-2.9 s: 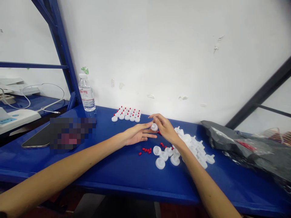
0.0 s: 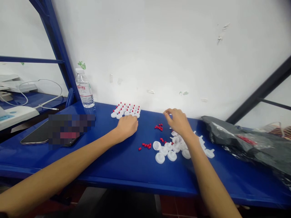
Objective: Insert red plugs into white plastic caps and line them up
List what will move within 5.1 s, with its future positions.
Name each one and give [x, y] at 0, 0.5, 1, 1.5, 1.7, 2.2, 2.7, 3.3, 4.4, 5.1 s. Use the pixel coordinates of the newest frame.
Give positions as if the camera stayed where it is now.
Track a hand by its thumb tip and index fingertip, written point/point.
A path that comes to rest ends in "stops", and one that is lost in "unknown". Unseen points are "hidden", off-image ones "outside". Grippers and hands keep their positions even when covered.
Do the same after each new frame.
white plastic nozzle cap: hidden hidden hidden hidden hidden [154, 125] [155, 125] [155, 124] hidden [125, 116]
small red plug: hidden hidden hidden hidden hidden hidden [151, 122] [150, 121] hidden [126, 112]
left hand: [137, 122]/[135, 122] [146, 148]/[149, 144] [150, 139]/[147, 139] [152, 125]/[150, 129] [152, 126]/[151, 128] [152, 122]/[151, 121] [152, 123]/[152, 122] [154, 123]/[153, 122] [141, 120]/[142, 122] [146, 143]/[145, 144]
right hand: [165, 113]/[164, 115] [171, 128]/[172, 127] [170, 129]/[172, 129] [172, 130]/[173, 130] [170, 125]/[170, 126] [151, 120]/[154, 121] [152, 121]/[156, 119] [152, 118]/[155, 118] [171, 115]/[171, 118] [172, 126]/[174, 126]

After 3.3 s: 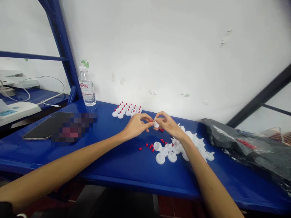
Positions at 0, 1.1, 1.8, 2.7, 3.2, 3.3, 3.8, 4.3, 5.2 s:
white plastic nozzle cap: [156, 125] hidden [126, 116] stops
small red plug: [152, 121] hidden [127, 112] stops
white plastic nozzle cap: hidden hidden [176, 130] [164, 119] [156, 124] [155, 124] [155, 120] [152, 122] [140, 123]
small red plug: hidden hidden hidden hidden [152, 122] [151, 122] [152, 117] [152, 117] [141, 118]
left hand: [156, 124]/[154, 123] [142, 120]/[144, 122] [147, 143]/[145, 144] [150, 130]/[150, 128] [152, 121]/[151, 120] [152, 121]/[150, 119] [154, 121]/[153, 117] [154, 128]/[152, 119] [137, 125]/[142, 119]
right hand: [154, 119]/[156, 118] [172, 117]/[172, 119] [173, 128]/[175, 127] [161, 121]/[163, 115] [152, 130]/[153, 119] [151, 130]/[152, 119] [152, 123]/[154, 116] [152, 125]/[152, 115] [157, 116]/[158, 112]

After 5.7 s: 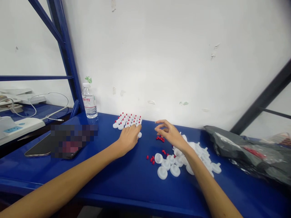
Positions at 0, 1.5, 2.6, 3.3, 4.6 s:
white plastic nozzle cap: [139, 134] [132, 128] stops
white plastic nozzle cap: hidden [179, 136] [159, 136] [157, 137] [152, 135]
left hand: [136, 135]/[140, 129] [151, 160]/[153, 155] [153, 133]/[153, 131] [155, 132]/[154, 132] [156, 141]/[155, 130]
right hand: [156, 129]/[156, 124] [181, 131]/[181, 130] [156, 131]/[157, 135] [154, 130]/[154, 132] [152, 135]/[150, 130]

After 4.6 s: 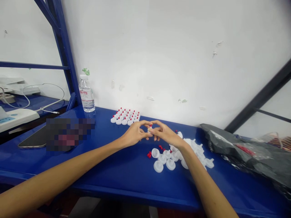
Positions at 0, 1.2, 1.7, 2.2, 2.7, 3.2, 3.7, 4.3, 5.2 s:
white plastic nozzle cap: [150, 130] [139, 130] [138, 127] [136, 124] stops
small red plug: [151, 127] [140, 127] [138, 123] [136, 120] stops
white plastic nozzle cap: hidden hidden hidden hidden hidden [175, 125] [161, 126] [155, 131] [153, 129]
small red plug: hidden hidden hidden hidden hidden hidden [152, 134] [151, 130] [150, 126]
left hand: [153, 136]/[153, 126] [146, 139]/[143, 139] [143, 136]/[141, 133] [147, 138]/[149, 138] [152, 149]/[159, 149] [152, 154]/[154, 153] [153, 134]/[152, 134] [151, 130]/[150, 129] [150, 126]/[150, 126]
right hand: [149, 130]/[148, 125] [159, 117]/[155, 122] [158, 118]/[154, 123] [171, 123]/[171, 125] [177, 132]/[177, 131] [175, 123]/[174, 123] [162, 124]/[161, 121] [156, 131]/[153, 126] [155, 128]/[154, 122]

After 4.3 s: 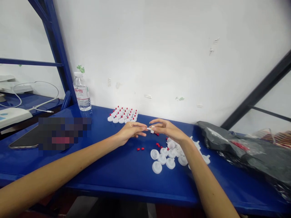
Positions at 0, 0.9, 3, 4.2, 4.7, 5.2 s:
white plastic nozzle cap: [152, 129] [150, 127] hidden [107, 122] stops
small red plug: [147, 128] [146, 124] hidden [107, 118] stops
white plastic nozzle cap: hidden hidden hidden [163, 124] [145, 128] [145, 127]
small red plug: [143, 149] [143, 149] [143, 149] hidden [143, 123] [144, 122]
left hand: [148, 129]/[147, 128] [147, 125]/[147, 124] [117, 114]/[114, 113] [149, 141]/[147, 141] [144, 121]/[145, 122] [146, 121]/[147, 123]
right hand: [153, 129]/[150, 124] [152, 126]/[151, 120] [158, 119]/[157, 119] [161, 121]/[160, 124] [149, 128]/[145, 127] [148, 126]/[145, 126]

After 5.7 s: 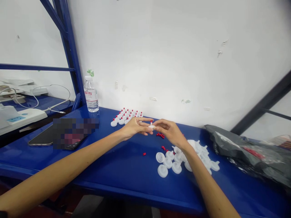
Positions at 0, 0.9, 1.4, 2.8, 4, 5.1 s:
white plastic nozzle cap: [151, 128] [149, 127] hidden [120, 125] stops
small red plug: [151, 123] [149, 122] hidden [120, 121] stops
white plastic nozzle cap: hidden hidden [170, 155] [171, 153] [154, 141] [151, 137]
small red plug: [144, 154] [144, 154] [144, 154] hidden [149, 127] [151, 130]
left hand: [154, 131]/[154, 121] [151, 122]/[152, 121] [124, 124]/[128, 122] [148, 157]/[150, 153] [152, 127]/[149, 130] [153, 129]/[151, 130]
right hand: [155, 128]/[153, 127] [156, 126]/[155, 124] [157, 124]/[156, 123] [167, 149]/[165, 145] [154, 145]/[153, 138] [151, 137]/[151, 139]

